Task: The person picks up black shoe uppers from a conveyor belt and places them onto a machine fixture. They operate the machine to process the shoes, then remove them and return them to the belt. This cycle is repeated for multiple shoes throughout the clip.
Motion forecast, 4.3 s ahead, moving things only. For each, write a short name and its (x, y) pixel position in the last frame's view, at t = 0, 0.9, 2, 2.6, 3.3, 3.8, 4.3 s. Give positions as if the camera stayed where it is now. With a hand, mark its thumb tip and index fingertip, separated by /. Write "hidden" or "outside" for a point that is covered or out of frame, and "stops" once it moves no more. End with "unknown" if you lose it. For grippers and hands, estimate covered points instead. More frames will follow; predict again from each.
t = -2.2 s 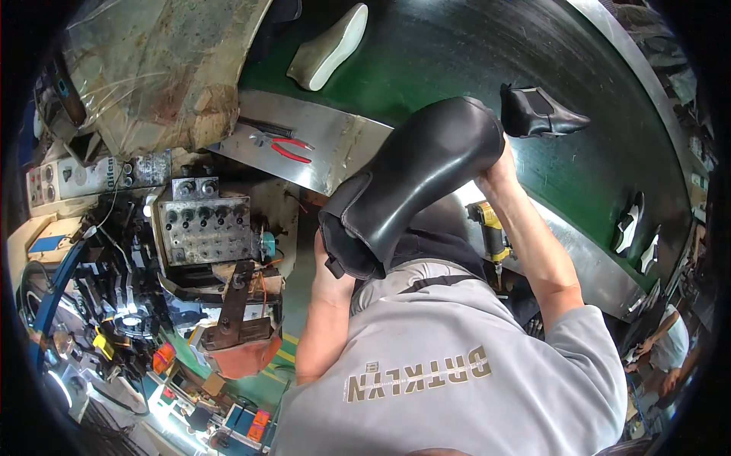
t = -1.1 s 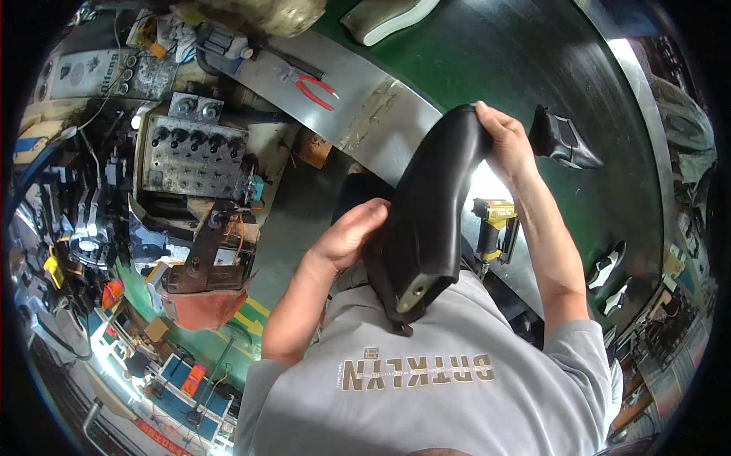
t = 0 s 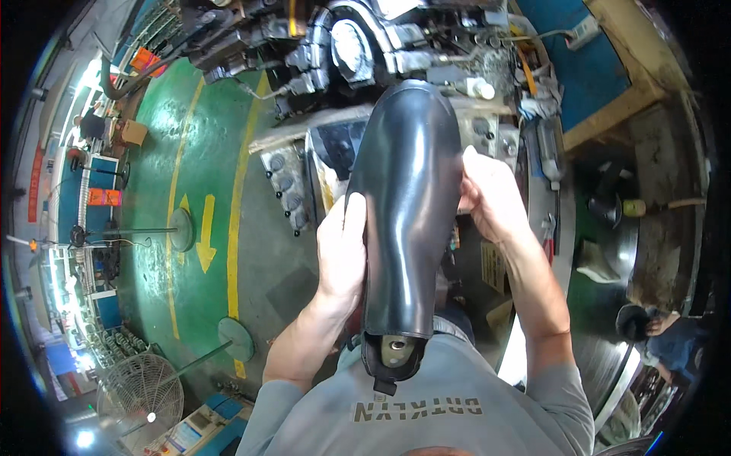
black ankle boot upper on a last: (405, 222) (344, 84) (353, 93) (329, 70) (356, 99) (362, 114) (360, 119)
left hand: (361, 197)/(378, 195) (317, 82)/(339, 82) (324, 96)/(344, 96) (370, 111)/(376, 113) (324, 138)/(352, 130) (328, 159)/(352, 153) (362, 175)/(351, 150)
right hand: (467, 148)/(445, 168) (404, 72)/(392, 71) (400, 78)/(391, 81) (408, 83)/(373, 90) (400, 116)/(373, 116) (481, 153)/(469, 160) (514, 169)/(512, 172)

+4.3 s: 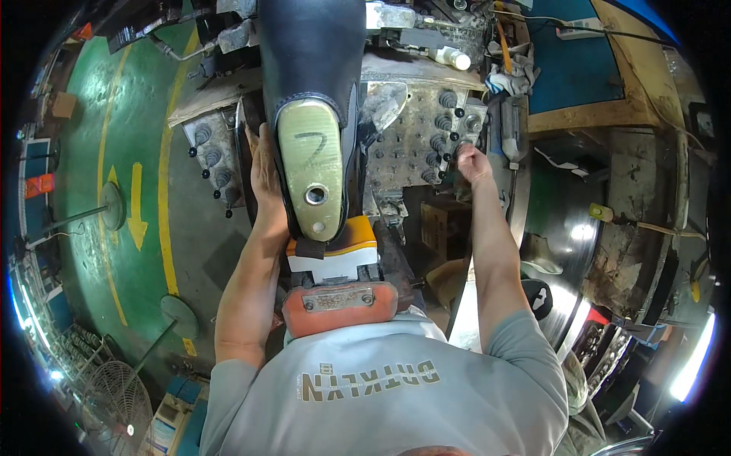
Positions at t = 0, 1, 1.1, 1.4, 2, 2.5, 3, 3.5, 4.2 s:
black ankle boot upper on a last: (313, 91) (320, 136) (321, 142) (315, 159) (322, 117) stops
black ankle boot upper: (538, 299) (538, 299) (538, 299) (538, 299) (538, 299) (538, 299) (538, 299) (538, 299) (540, 316)
left hand: (308, 158)/(295, 126) (274, 106)/(310, 97) (274, 99)/(313, 91) (269, 85)/(309, 73) (272, 143)/(299, 157) (331, 263)/(333, 254) (367, 289)/(364, 295) (468, 302)/(462, 306) (560, 318)/(552, 323)
right hand: (470, 144)/(468, 146) (417, 92)/(392, 98) (406, 76)/(376, 84) (366, 66)/(330, 65) (427, 120)/(404, 131) (429, 230)/(417, 235) (432, 277)/(423, 281) (495, 327)/(489, 324) (524, 337)/(542, 336)

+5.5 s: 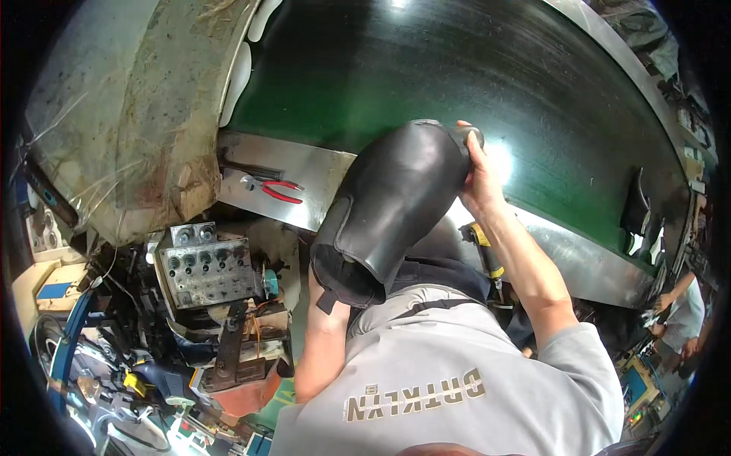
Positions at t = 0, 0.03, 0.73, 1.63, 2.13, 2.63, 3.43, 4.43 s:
black ankle boot upper: (391, 205) (391, 206) (392, 218) (373, 270) (275, 333) (209, 370) (174, 338) (169, 341)
pale green shoe last: (466, 141) (467, 142) (368, 273) (409, 343) (340, 387) (270, 412) (208, 349) (193, 349)
left hand: (352, 234)/(358, 205) (354, 235)/(361, 207) (336, 250)/(351, 236) (338, 292)/(341, 277) (240, 354)/(256, 361) (197, 396)/(201, 393) (165, 375)/(165, 365) (163, 379)/(162, 367)
right hand: (474, 133)/(460, 125) (474, 134)/(460, 127) (448, 150)/(441, 141) (343, 186)/(331, 188) (190, 301)/(192, 295) (153, 368)/(162, 370) (152, 347)/(156, 347) (146, 356)/(149, 359)

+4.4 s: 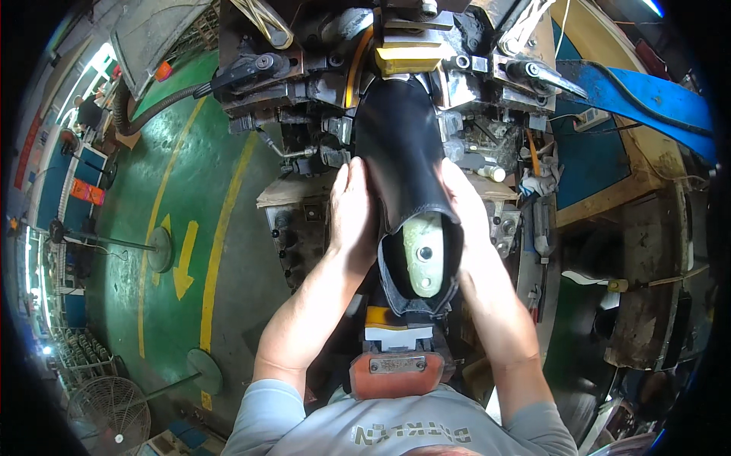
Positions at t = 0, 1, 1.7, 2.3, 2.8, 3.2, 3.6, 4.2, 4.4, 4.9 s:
black ankle boot upper: (405, 182) (405, 182) (399, 169) (400, 194) (399, 229) (400, 227) (404, 196) stops
pale green shoe last: (424, 253) (396, 264) (406, 270) (409, 265) (411, 273) (409, 271) (411, 265) stops
left hand: (352, 160)/(371, 160) (357, 176)/(371, 193) (432, 236)/(436, 235) (353, 214)/(388, 205) (359, 204)/(387, 193) (356, 208)/(388, 196) (293, 232)/(290, 221) (296, 275)/(279, 264) (287, 279)/(276, 272) (378, 320)/(371, 299)
right hand: (446, 164)/(423, 155) (441, 170)/(429, 171) (446, 184)/(410, 188) (433, 215)/(409, 207) (435, 200)/(410, 193) (433, 200)/(407, 195) (504, 217)/(499, 219) (497, 257)/(484, 259) (507, 258)/(491, 254) (496, 288)/(489, 286)

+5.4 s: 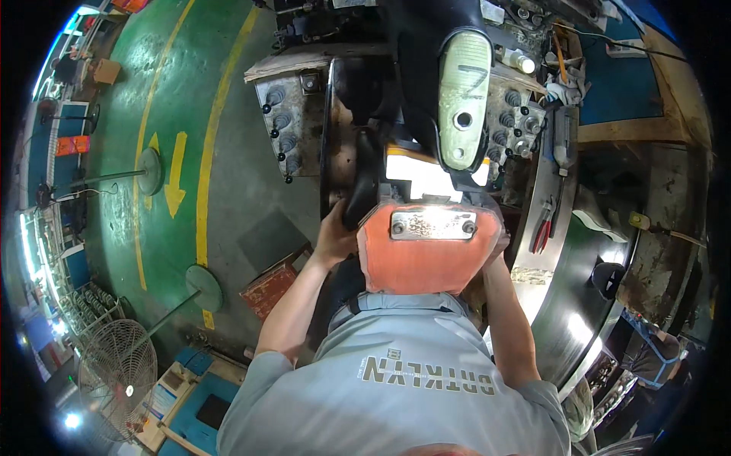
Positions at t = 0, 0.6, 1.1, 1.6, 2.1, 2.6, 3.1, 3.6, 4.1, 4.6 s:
black ankle boot upper on a last: (365, 177) (292, 304) (575, 328) (584, 352) (576, 378) stops
black ankle boot upper: (440, 68) (440, 68) (440, 68) (440, 68) (440, 68) (421, 38) (426, 38) (445, 154) (545, 296) (555, 334)
pale green shoe last: (464, 99) (464, 99) (464, 99) (464, 99) (430, 68) (402, 46) (402, 42) hidden hidden hidden
left hand: (367, 228)/(358, 204) (281, 335)/(275, 271) (539, 294)/(533, 288) (528, 292)/(523, 281) (523, 186)/(519, 148) (450, 84)/(399, 28) (434, 83)/(415, 28) (386, 226)/(415, 193) (525, 334)/(536, 289) (542, 327)/(539, 322)
right hand: (484, 214)/(477, 211) (522, 229)/(508, 219) (554, 319)/(530, 295) (558, 346)/(555, 337) (535, 297)/(529, 289) (515, 293)/(510, 286) (503, 293)/(497, 286) (513, 293)/(507, 286) (553, 349)/(557, 294) (561, 344)/(559, 331)

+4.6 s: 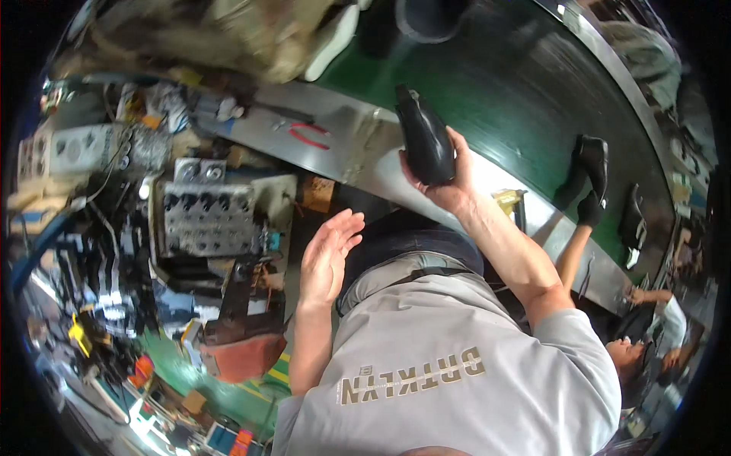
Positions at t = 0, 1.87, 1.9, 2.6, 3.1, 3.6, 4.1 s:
black ankle boot upper: (425, 139) (547, 133) stops
black ankle boot upper: (432, 16) (432, 16) (432, 16) (374, 100) (347, 140) (335, 161) (317, 190)
pale green shoe last: (329, 46) (329, 46) (329, 46) (329, 46) (336, 50) (336, 48) (341, 58)
left hand: (331, 231)/(348, 212) (377, 195)/(380, 187) (376, 193)/(379, 186) (341, 84)/(370, 77) (321, 177)/(316, 164) (318, 194)/(310, 181) (303, 225)/(291, 214)
right hand: (447, 130)/(418, 134) (505, 84)/(513, 82) (493, 76)/(501, 74) (423, 148)/(413, 119) (349, 24)/(374, 33) (373, 32)/(387, 37) (363, 30)/(371, 35)

